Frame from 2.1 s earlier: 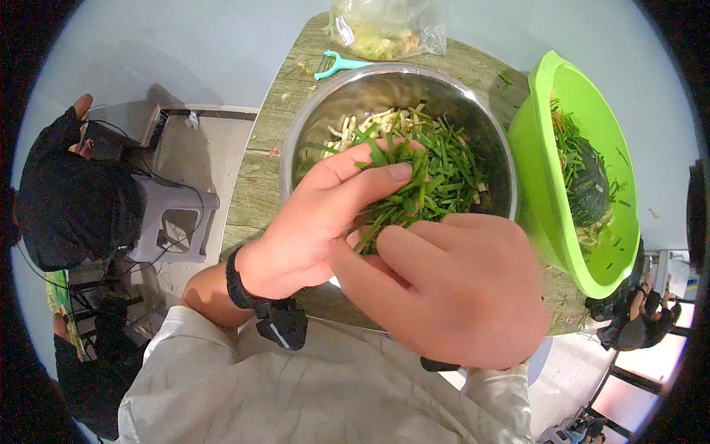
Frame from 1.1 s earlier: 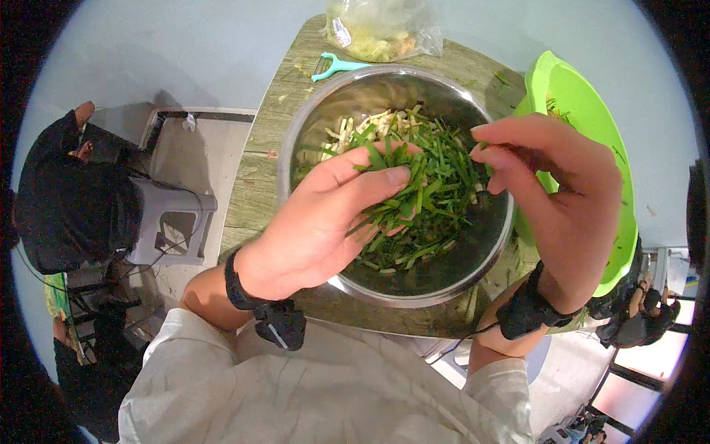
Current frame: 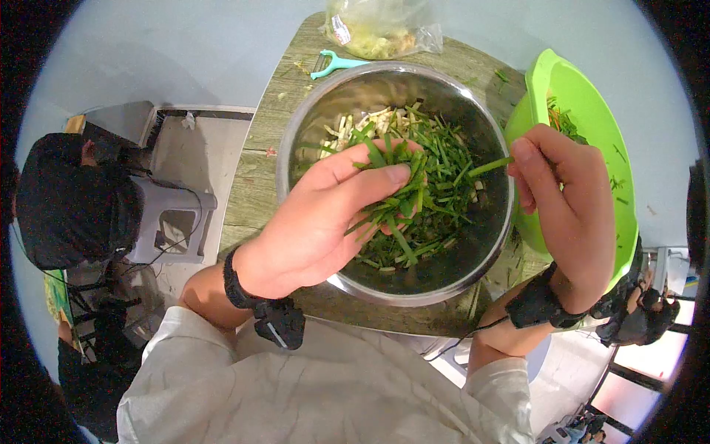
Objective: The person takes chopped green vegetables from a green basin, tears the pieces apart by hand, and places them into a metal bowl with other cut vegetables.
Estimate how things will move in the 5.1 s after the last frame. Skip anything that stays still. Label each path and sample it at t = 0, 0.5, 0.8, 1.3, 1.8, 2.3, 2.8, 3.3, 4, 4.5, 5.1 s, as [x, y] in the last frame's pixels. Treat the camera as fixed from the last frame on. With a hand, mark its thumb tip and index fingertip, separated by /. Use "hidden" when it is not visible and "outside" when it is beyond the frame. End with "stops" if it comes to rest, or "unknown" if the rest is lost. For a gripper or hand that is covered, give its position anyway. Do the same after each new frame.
left hand: [394, 173]/[417, 153] [388, 165]/[412, 147] [387, 166]/[409, 148] [390, 170]/[410, 147] [396, 168]/[419, 149] [395, 173]/[417, 152] [396, 172]/[419, 153] [399, 174]/[422, 151] [399, 176]/[415, 158] [402, 175]/[421, 155] [406, 177]/[430, 163]
right hand: [518, 146]/[522, 171] [419, 256]/[435, 246] [428, 293]/[443, 286] [485, 195]/[502, 194] [442, 214]/[441, 198] [484, 168]/[487, 154] [444, 196]/[449, 187] [444, 195]/[452, 189] [493, 177]/[497, 169] [486, 175]/[489, 167] [476, 163]/[479, 160]

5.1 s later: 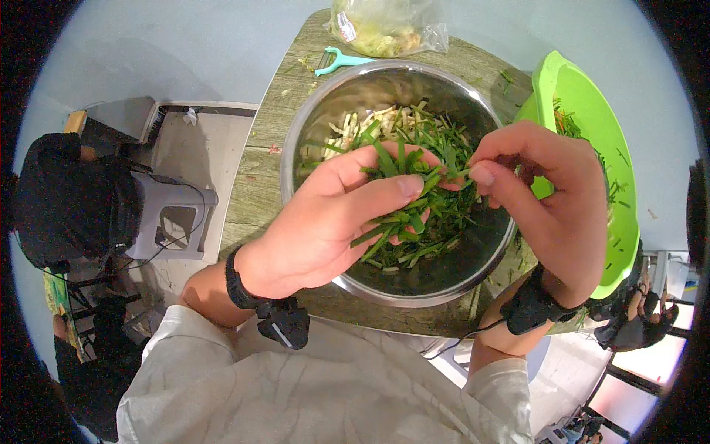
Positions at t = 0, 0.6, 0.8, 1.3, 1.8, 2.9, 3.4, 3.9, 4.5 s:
bunch of chopped green leaves: [407, 196] [405, 193] [402, 191] [398, 184] [397, 185] [401, 190] [405, 195] stops
left hand: [413, 179]/[437, 165] [412, 182]/[436, 162] [407, 179]/[429, 162] [399, 164]/[419, 147] [398, 167]/[415, 144] [405, 176]/[422, 163] [409, 180]/[430, 161] [412, 177]/[428, 162] [408, 173]/[431, 156]
right hand: [483, 166]/[487, 163] [480, 174]/[483, 176] [479, 180]/[483, 181] [487, 189]/[488, 189] [495, 190]/[497, 190] [500, 190]/[497, 189] [458, 214]/[453, 193] [517, 199]/[521, 186] [460, 209]/[466, 198]

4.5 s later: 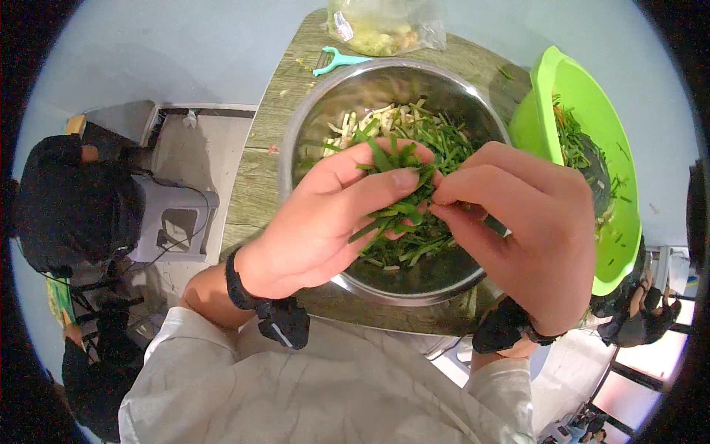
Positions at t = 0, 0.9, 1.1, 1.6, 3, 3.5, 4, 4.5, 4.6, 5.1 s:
right hand: [457, 208]/[462, 197] [443, 206]/[449, 188] [449, 206]/[450, 191] [467, 218]/[479, 201] [493, 204]/[490, 198] [522, 205]/[527, 195] [501, 206]/[501, 184] [454, 178]/[449, 151] [451, 178]/[446, 151] [460, 167]/[462, 156]

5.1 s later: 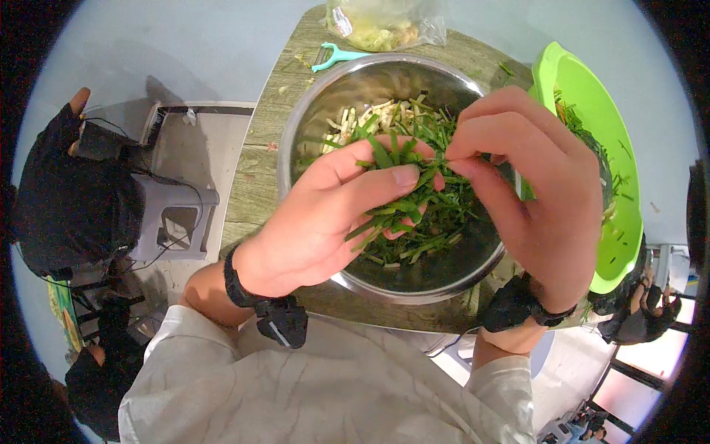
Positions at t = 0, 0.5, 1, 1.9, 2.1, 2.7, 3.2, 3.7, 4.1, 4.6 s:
bunch of chopped green leaves: [402, 189] [403, 189] [404, 188] [408, 194] [413, 203] [417, 209] [413, 211] [415, 206] stops
left hand: [408, 170]/[433, 155] [408, 173]/[423, 154] [409, 172]/[424, 153] [416, 182]/[434, 167] [430, 188]/[448, 172] [429, 200]/[443, 192] [430, 200]/[443, 182] [426, 197]/[441, 188] [428, 199]/[445, 192] [432, 199]/[450, 181]
right hand: [466, 162]/[468, 149] [527, 160]/[530, 147] [517, 157]/[524, 135] [550, 145]/[552, 126] [464, 149]/[461, 129] [523, 107]/[523, 103] [457, 171]/[459, 163] [567, 130]/[573, 123] [498, 187]/[497, 162] [466, 190]/[469, 174]

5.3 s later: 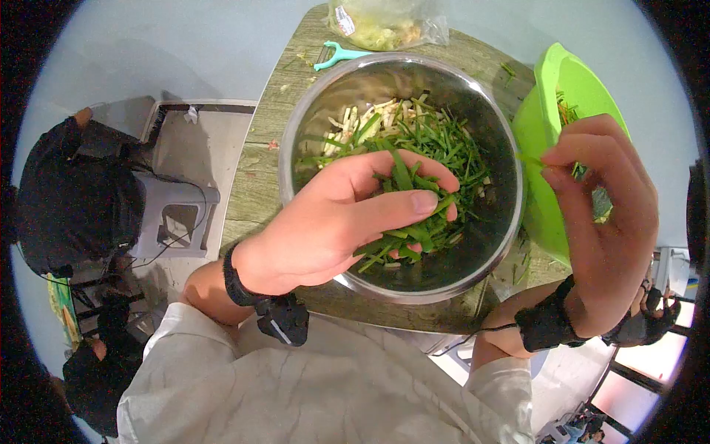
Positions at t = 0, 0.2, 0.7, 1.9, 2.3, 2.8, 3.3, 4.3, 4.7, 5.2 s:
left hand: [431, 199]/[446, 193] [430, 200]/[450, 191] [431, 198]/[452, 185] [421, 186]/[438, 192] [424, 190]/[441, 191] [426, 191]/[443, 189] [423, 189]/[443, 182] [417, 198]/[438, 198] [419, 190]/[441, 182] [416, 197]/[443, 183]
right hand: [556, 174]/[558, 162] [498, 197]/[493, 180] [483, 210]/[471, 191] [537, 288]/[542, 280] [486, 229]/[486, 200] [627, 176]/[630, 169] [495, 214]/[495, 198] [512, 219]/[513, 208] [542, 191]/[535, 173] [452, 230]/[442, 203]

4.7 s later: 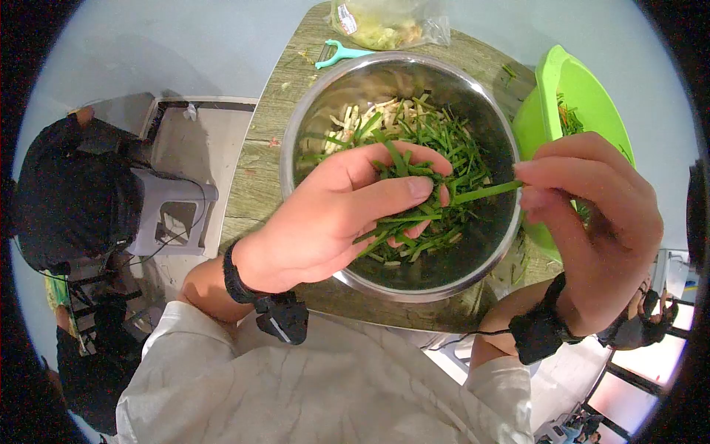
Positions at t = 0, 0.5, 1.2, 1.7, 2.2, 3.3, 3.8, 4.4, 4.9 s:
left hand: [419, 187]/[441, 179] [416, 194]/[442, 180] [421, 190]/[442, 169] [417, 185]/[437, 169] [422, 182]/[441, 166] [418, 175]/[439, 162] [414, 175]/[436, 161] [412, 170]/[433, 165] [413, 171]/[438, 160]
right hand: [540, 190]/[534, 172] [452, 227]/[443, 200] [423, 254]/[414, 226] [468, 240]/[459, 223] [444, 227]/[444, 209] [456, 226]/[451, 210] [458, 205]/[448, 191] [549, 194]/[553, 184] [454, 223]/[454, 194]

